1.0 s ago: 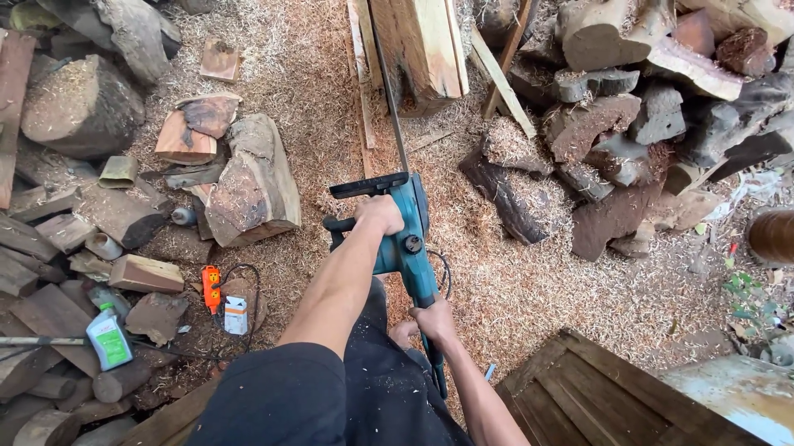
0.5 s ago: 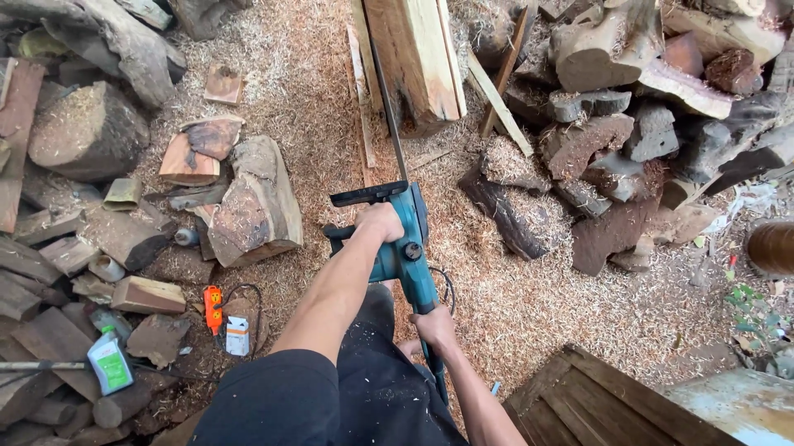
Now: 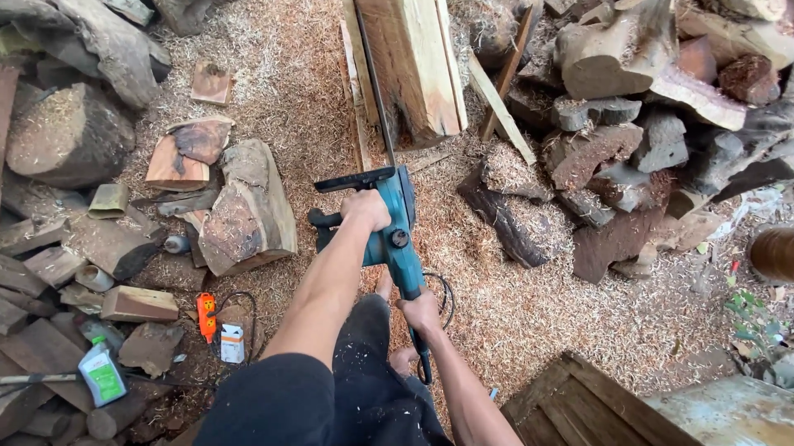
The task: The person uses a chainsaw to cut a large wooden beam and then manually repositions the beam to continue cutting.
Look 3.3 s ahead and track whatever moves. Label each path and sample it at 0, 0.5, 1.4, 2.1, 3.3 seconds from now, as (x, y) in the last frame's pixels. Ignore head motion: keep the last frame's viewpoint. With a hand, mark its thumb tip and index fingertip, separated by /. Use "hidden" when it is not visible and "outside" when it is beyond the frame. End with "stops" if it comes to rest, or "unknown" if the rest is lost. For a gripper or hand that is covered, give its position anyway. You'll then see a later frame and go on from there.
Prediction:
right hand: (393, 305)/(401, 296) (384, 282)/(395, 270) (376, 273)/(384, 265) (375, 260)/(384, 250) (387, 276)/(394, 273)

